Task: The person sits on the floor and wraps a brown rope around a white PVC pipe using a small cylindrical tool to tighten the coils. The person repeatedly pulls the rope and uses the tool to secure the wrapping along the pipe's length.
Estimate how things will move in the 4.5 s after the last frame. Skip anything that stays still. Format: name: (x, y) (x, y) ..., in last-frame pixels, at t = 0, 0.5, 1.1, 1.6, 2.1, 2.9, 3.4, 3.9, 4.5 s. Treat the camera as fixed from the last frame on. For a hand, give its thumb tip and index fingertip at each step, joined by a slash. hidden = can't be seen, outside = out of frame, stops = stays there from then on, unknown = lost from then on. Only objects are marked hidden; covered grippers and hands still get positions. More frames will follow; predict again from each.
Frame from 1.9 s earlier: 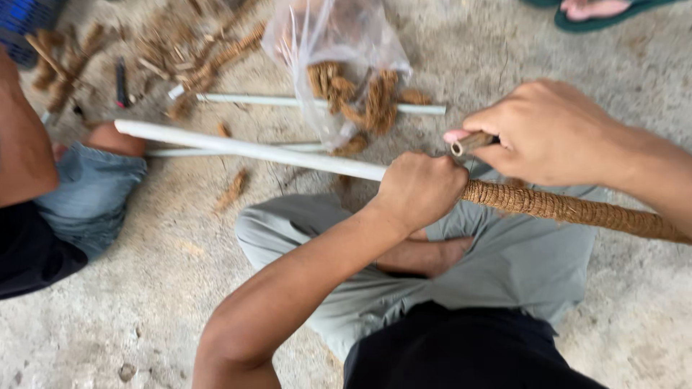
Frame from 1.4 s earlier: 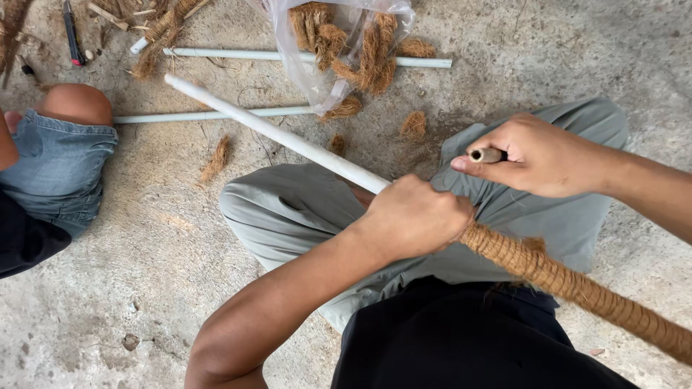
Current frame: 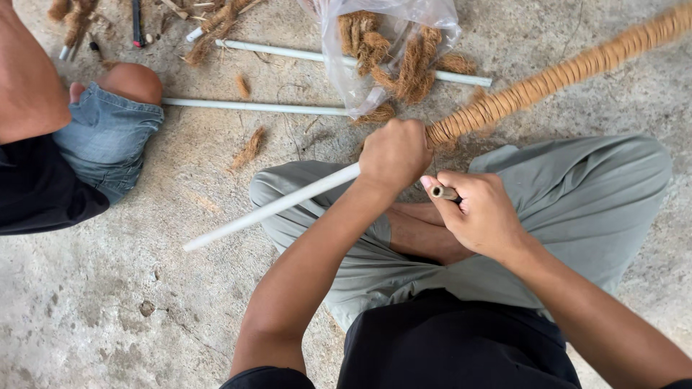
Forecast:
white pipe wrapped in brown coir: (430, 135) (462, 211) (462, 226) (463, 262) (457, 240) (571, 62) (415, 24) (421, 34) (400, 20)
small tube spool of black thread: (447, 193) (457, 184) (456, 152) (470, 188) (453, 193) outside outside outside (670, 33)
left hand: (421, 147)/(412, 145) (449, 201)/(442, 208) (471, 240)/(444, 222) (451, 243)/(439, 253) (449, 228)/(440, 229) (641, 105)/(577, 110) (476, 36)/(446, 71) (485, 33)/(453, 84) (452, 8)/(433, 72)
right hand: (431, 187)/(447, 195) (461, 188)/(467, 190) (455, 164)/(482, 165) (450, 205)/(479, 209) (436, 196)/(444, 215) outside outside outside/(607, 14) (600, 29)/(631, 92)

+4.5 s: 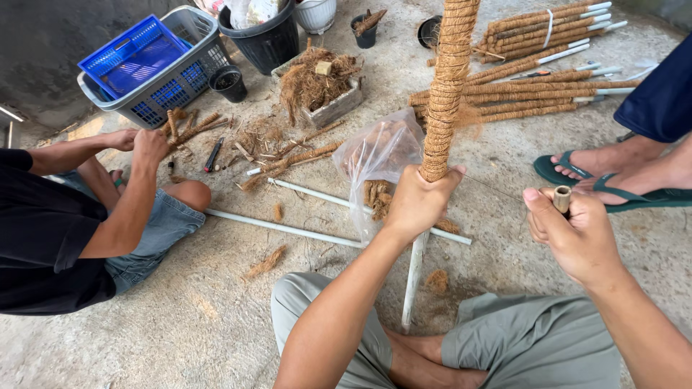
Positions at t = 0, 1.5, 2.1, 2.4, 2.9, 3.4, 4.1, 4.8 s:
white pipe wrapped in brown coir: (434, 171) (538, 291) (506, 321) (486, 277) (463, 241) (436, 243) (435, 260) (442, 251)
small tube spool of black thread: (561, 202) (573, 238) (540, 263) (510, 254) (495, 263) (507, 269) (510, 283) (503, 295)
left hand: (461, 171)/(448, 199) (516, 277)/(508, 278) (495, 303)/(484, 297) (482, 285)/(473, 273) (466, 251)/(453, 254) (454, 260)/(436, 262) (458, 269)/(442, 277) (454, 259)/(441, 258)
right hand: (531, 195)/(551, 228) (572, 243)/(553, 229) (508, 270)/(550, 291) (494, 260)/(503, 281) (480, 254)/(483, 279) (489, 262)/(498, 287) (492, 277)/(500, 298) (484, 285)/(495, 313)

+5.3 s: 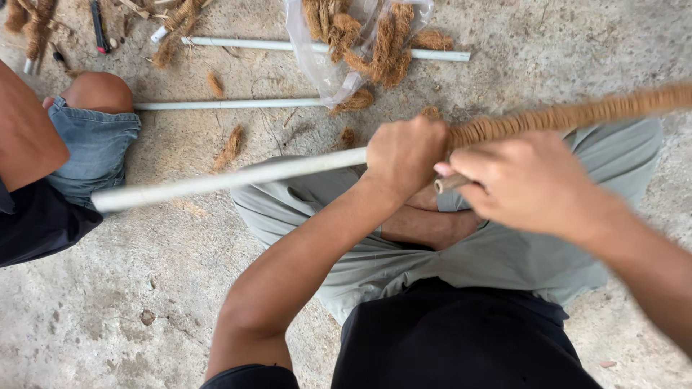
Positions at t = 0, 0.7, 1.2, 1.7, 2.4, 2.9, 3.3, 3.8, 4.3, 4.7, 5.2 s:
white pipe wrapped in brown coir: (454, 136) (459, 213) (380, 96) (447, 79) (485, 65) (510, 76) (510, 81) (576, 49) (478, 65) (475, 72) (478, 66)
small tube spool of black thread: (453, 183) (494, 173) hidden hidden (550, 108) (549, 42) (497, 81) (523, 42) (452, 11) (452, 27) (446, 91)
left hand: (434, 144)/(430, 147) (450, 212)/(438, 203) (427, 112)/(426, 97) outside (466, 13)/outside (498, 68)/(497, 8) (521, 88)/(501, 60) (537, 57)/(505, 48) (455, 30)/(442, 30) (451, 44)/(454, 42) (469, 82)/(435, 101)
right hand: (455, 174)/(463, 176) (464, 191)/(503, 195) (447, 91)/(463, 119) (488, 43)/(483, 86) (520, 84)/(503, 118) (562, 53)/(580, 43) (525, 85)/(521, 66) (618, 41)/outside outside outside (513, 3)/(523, 1)

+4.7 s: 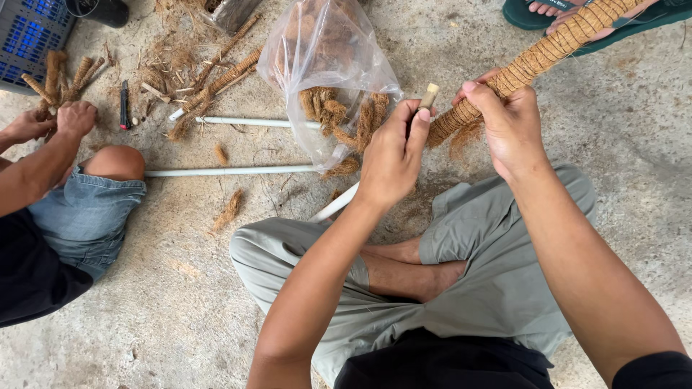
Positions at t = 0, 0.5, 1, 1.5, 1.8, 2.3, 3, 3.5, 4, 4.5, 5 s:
white pipe wrapped in brown coir: (439, 131) (441, 129) (486, 101) (444, 148) (436, 151) (387, 173) (359, 195) stops
small tube spool of black thread: (423, 106) (421, 141) (428, 132) (407, 184) (407, 180) (387, 197) (336, 216) (385, 216) (395, 204) (360, 204) (368, 177)
left hand: (423, 115)/(426, 116) (434, 133)/(414, 149) (474, 137)/(448, 175) (463, 186)/(413, 246) (442, 188)/(407, 227) (409, 195)/(403, 210) (351, 208)/(348, 229) (390, 222)/(377, 199) (389, 219)/(391, 189) (332, 266)/(320, 253) (334, 233)/(317, 230)
right hand: (468, 89)/(472, 89) (463, 95)/(469, 94) (466, 100)/(471, 101) (474, 114)/(481, 115) (466, 123)/(469, 123) (405, 174)/(408, 175) (433, 222)/(436, 218) (392, 222)/(375, 211) (388, 208)/(387, 209) (368, 194)/(367, 201) (374, 174)/(368, 179)

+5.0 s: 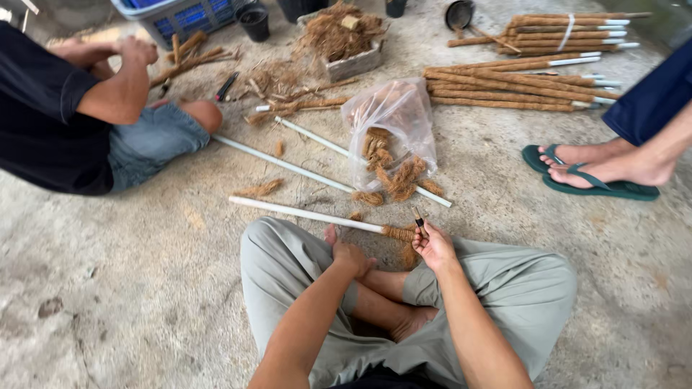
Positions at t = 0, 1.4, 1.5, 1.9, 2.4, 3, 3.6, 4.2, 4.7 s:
white pipe wrapped in brown coir: (387, 230) (387, 230) (387, 230) (399, 241) (409, 223) (410, 210) (428, 202) (465, 210) (451, 202)
small tube spool of black thread: (419, 221) (458, 196) (453, 196) (455, 228) (440, 222) (471, 195) (469, 190) hidden hidden
left hand: (375, 261)/(358, 257) (384, 247)/(376, 249) (387, 234)/(384, 234) (410, 241)/(410, 225) (410, 217)/(406, 203) (371, 214)/(363, 212) (434, 172)/(423, 199) (371, 194)/(366, 183) (319, 219)/(322, 212)
right hand: (426, 220)/(419, 223) (462, 198)/(458, 197) (459, 199)/(457, 198) (440, 223)/(443, 235) (422, 216)/(424, 229) (453, 186)/(458, 196) (451, 186)/(446, 185) (507, 191)/(508, 203) (493, 184)/(490, 196)

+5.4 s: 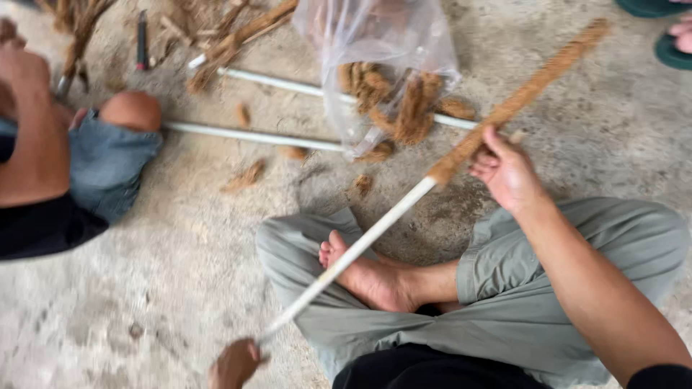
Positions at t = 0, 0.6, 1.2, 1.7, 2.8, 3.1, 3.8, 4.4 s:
white pipe wrapped in brown coir: (437, 175) (434, 194) (325, 235) (324, 225) (301, 174) (290, 151) (318, 160) (405, 227)
small tube spool of black thread: (510, 140) (469, 176) (481, 182) (510, 201) (475, 199) (466, 229) (535, 189) (465, 195)
left hand: (255, 362)/(251, 356) (459, 197)/(438, 190) (339, 214)/(337, 209) (350, 227)/(347, 227) (313, 174)/(304, 185) (297, 151)/(289, 158) (339, 167)/(330, 180) (414, 235)/(417, 233)
right hand: (487, 129)/(488, 149) (448, 174)/(438, 184) (463, 179)/(468, 200) (493, 186)/(498, 221) (451, 192)/(476, 212) (443, 219)/(470, 232) (512, 179)/(514, 207) (452, 196)/(442, 199)

